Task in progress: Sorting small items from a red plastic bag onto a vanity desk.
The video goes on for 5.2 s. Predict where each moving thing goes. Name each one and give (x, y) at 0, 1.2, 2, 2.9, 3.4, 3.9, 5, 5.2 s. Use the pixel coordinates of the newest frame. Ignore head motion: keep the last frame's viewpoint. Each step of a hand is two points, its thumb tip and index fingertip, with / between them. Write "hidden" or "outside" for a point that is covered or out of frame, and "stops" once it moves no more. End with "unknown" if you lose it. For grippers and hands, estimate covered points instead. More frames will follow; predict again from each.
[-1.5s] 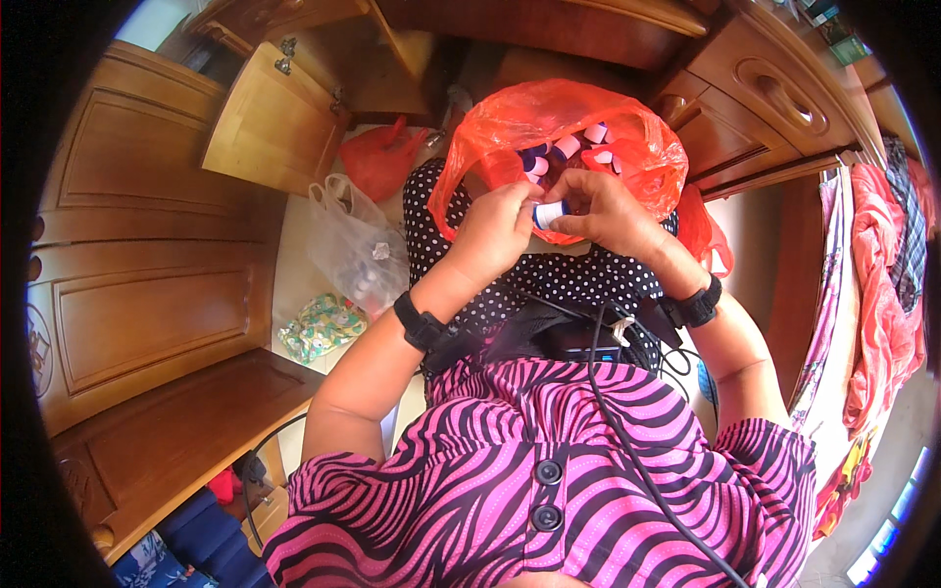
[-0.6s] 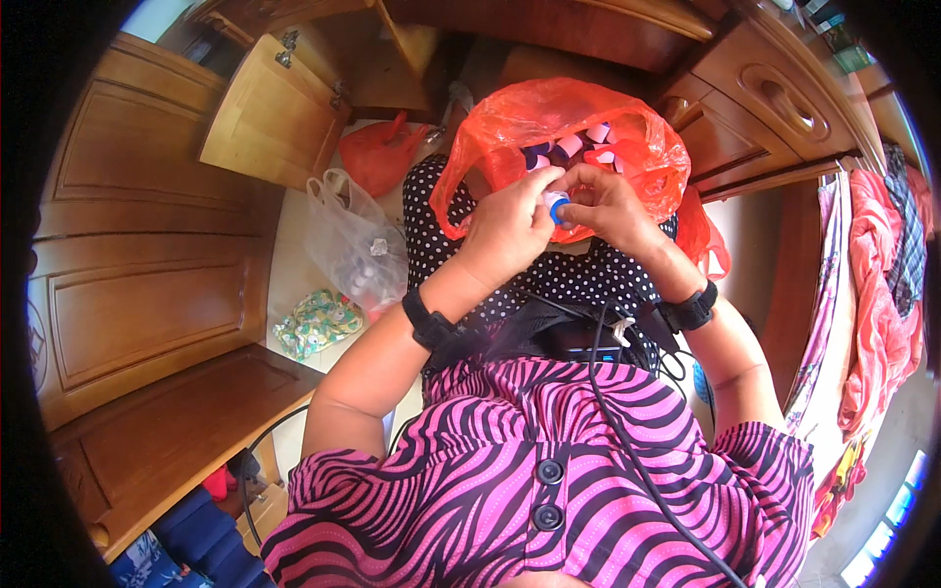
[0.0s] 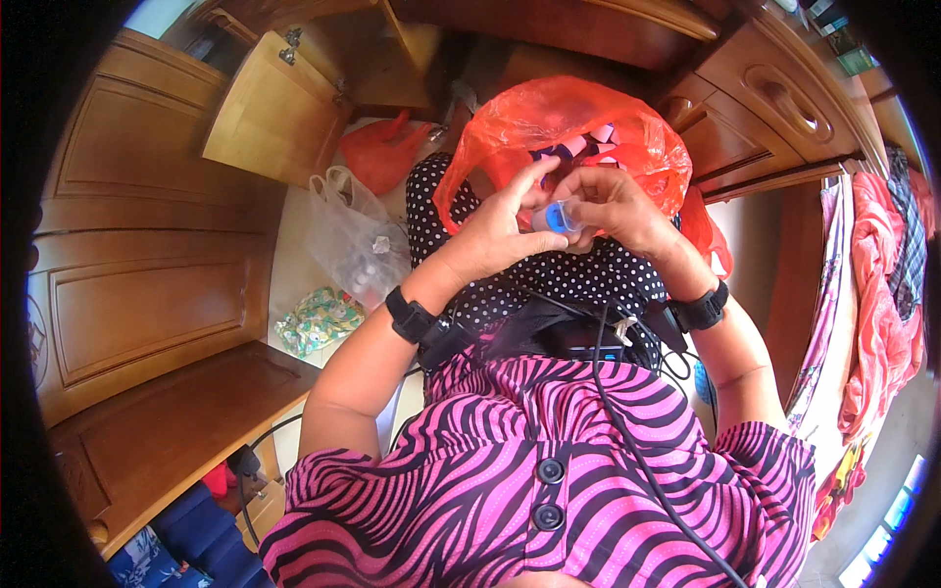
blue thread spool with white label: (553, 219) (546, 225) (532, 208) hidden hidden hidden hidden hidden
small clear zip bag: (557, 219) (546, 219) (534, 203) hidden hidden hidden hidden hidden
red plastic bag of pink-labelled spools: (566, 135) (566, 135) (566, 135) (566, 135) (566, 135) (566, 135) (578, 160) (581, 162)
left hand: (563, 243)/(556, 166) (534, 208)/(531, 208) (517, 193)/(514, 196) (340, 237)/(346, 243) (369, 258)/(366, 264) (361, 233)/(338, 228) (400, 325)/(393, 326) (397, 325)/(394, 328)
right hand: (567, 210)/(560, 205) (575, 222)/(573, 212) (585, 217)/(581, 202) unknown

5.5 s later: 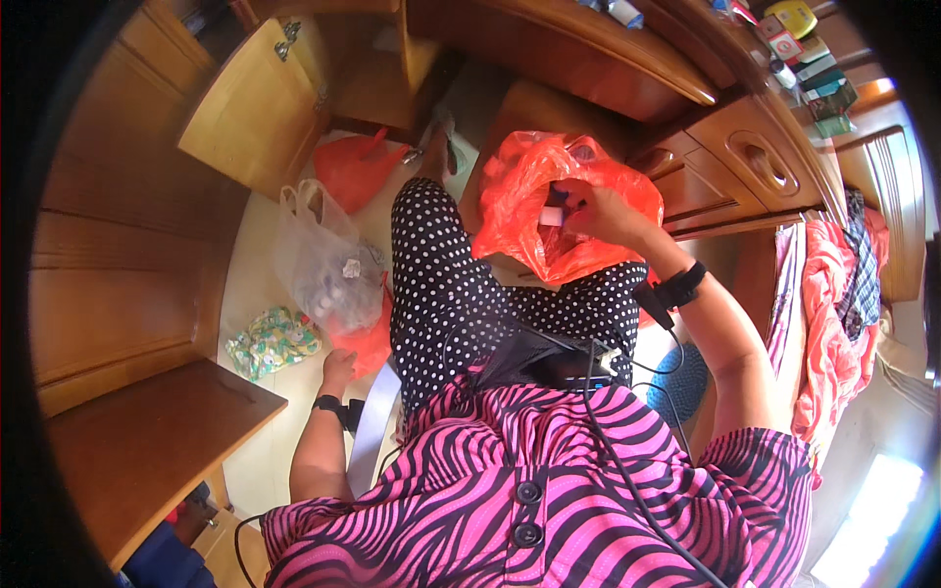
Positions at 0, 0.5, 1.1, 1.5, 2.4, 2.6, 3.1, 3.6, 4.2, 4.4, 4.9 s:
red plastic bag of pink-labelled spools: (563, 203) (572, 194) (561, 211) (554, 210) (540, 199) (528, 200) (515, 198) (512, 202) (528, 201) (523, 202) (517, 206)
red plastic bag of clear packets: (365, 343) (367, 340) hidden hidden (363, 345) (370, 340) (379, 341) (332, 355) (309, 346) (321, 354) (319, 356)
left hand: (354, 352)/(353, 357) (358, 267)/(340, 250) (493, 241)/(490, 186) (472, 212)/(474, 173) (334, 358)/(306, 343) (352, 347)/(329, 348) (364, 344)/(361, 352) (324, 358)/(321, 365) (316, 386)/(318, 386) (336, 394)/(335, 396) (316, 375)/(309, 379)
right hand: (567, 224)/(559, 201) (572, 163)/(570, 126) (594, 141)/(592, 135) (567, 150)/(565, 135) (568, 198)/(551, 174) (566, 206)/(553, 185) (574, 222)/(561, 199) (561, 221)/(550, 200) (558, 223)/(547, 204) (559, 226)/(547, 208) (551, 221)/(539, 201)

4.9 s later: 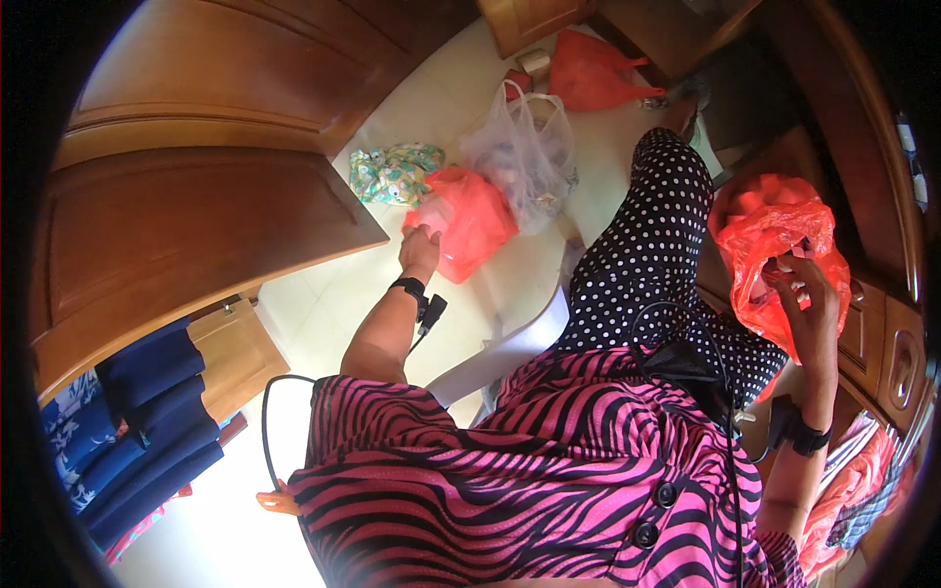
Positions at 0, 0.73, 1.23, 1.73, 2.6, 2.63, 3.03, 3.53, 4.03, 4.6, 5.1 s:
translucent white bag of spools: (523, 159) (523, 159) (523, 159) (523, 159) (527, 161) (534, 159) (560, 158) (574, 129) (544, 116) stops
red plastic bag of clear packets: (463, 220) (446, 181) (446, 181) (446, 181) (446, 181) (446, 181) (446, 181) (446, 181) (464, 214) (463, 220) (452, 222)
left hand: (441, 234)/(430, 233) (574, 107)/(562, 65) (595, 113)/(595, 91) (576, 115)/(584, 86) (496, 206)/(492, 205) (500, 205)/(497, 207) (506, 93)/(517, 99) (553, 68)/(562, 77) (467, 192)/(447, 179) (456, 241)/(442, 239) (424, 227)/(400, 227)
right hand: (783, 282)/(785, 260) (781, 291)/(786, 266) (777, 294)/(783, 269) (773, 297)/(776, 270) (767, 302)/(771, 275) (766, 305)/(771, 277) (771, 321)/(777, 293) (770, 313)/(773, 285) (761, 309)/(763, 278) (769, 305)/(768, 276) (767, 313)/(768, 280)

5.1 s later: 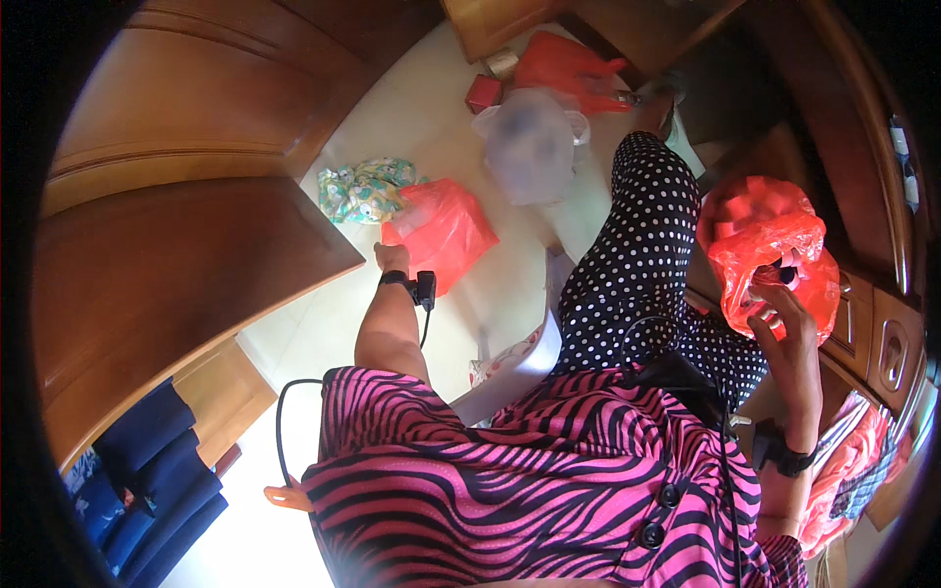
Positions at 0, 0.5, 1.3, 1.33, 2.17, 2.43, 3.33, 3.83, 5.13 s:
red plastic bag of pink-labelled spools: (767, 253) (775, 262) (785, 268) (776, 262) (819, 291) (830, 310) stops
red plastic bag of clear packets: (441, 232) (458, 225) (474, 220) (460, 225) (620, 166) hidden (752, 309) (758, 319) (701, 293)
pack of clear zip bags: hidden hidden hidden hidden (595, 128) (870, 201) (719, 233) (741, 259) (732, 254)
left hand: (413, 238)/(389, 239) (425, 225)/(412, 221) (412, 230)/(409, 234) (416, 225)/(415, 228) (280, 56)/(422, 7) unknown
right hand: (759, 325)/(761, 293) (760, 325)/(762, 294) (757, 329)/(757, 294) (758, 331)/(759, 296) (770, 308)/(778, 257) (834, 242)/(819, 153) (724, 280)/(744, 252) (755, 276)/(751, 250) (715, 338)/(712, 318)

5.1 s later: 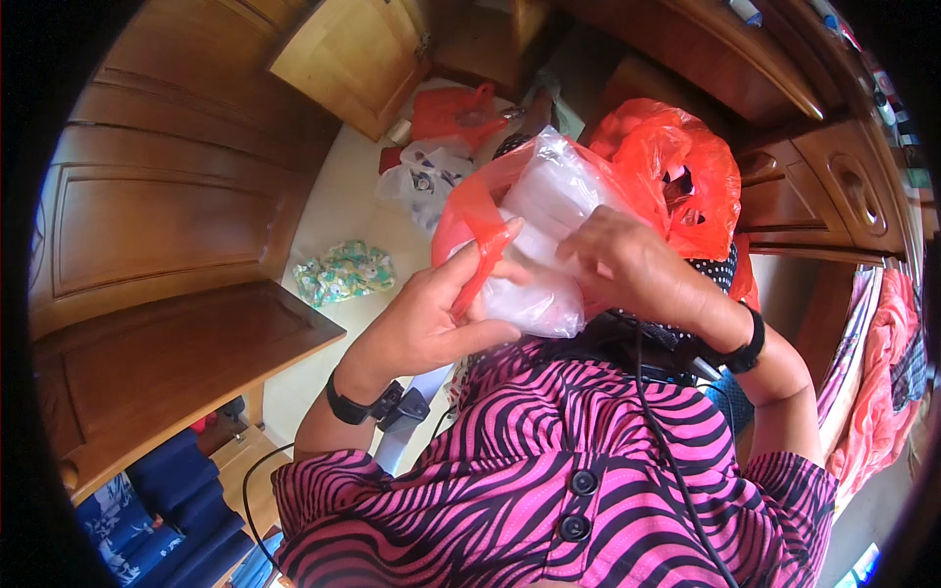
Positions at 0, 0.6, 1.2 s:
left hand: (506, 335)/(509, 226) (510, 356)/(524, 275) (522, 333)/(531, 241)
right hand: (590, 271)/(572, 254) (612, 217)/(604, 182) (604, 212)/(585, 155)

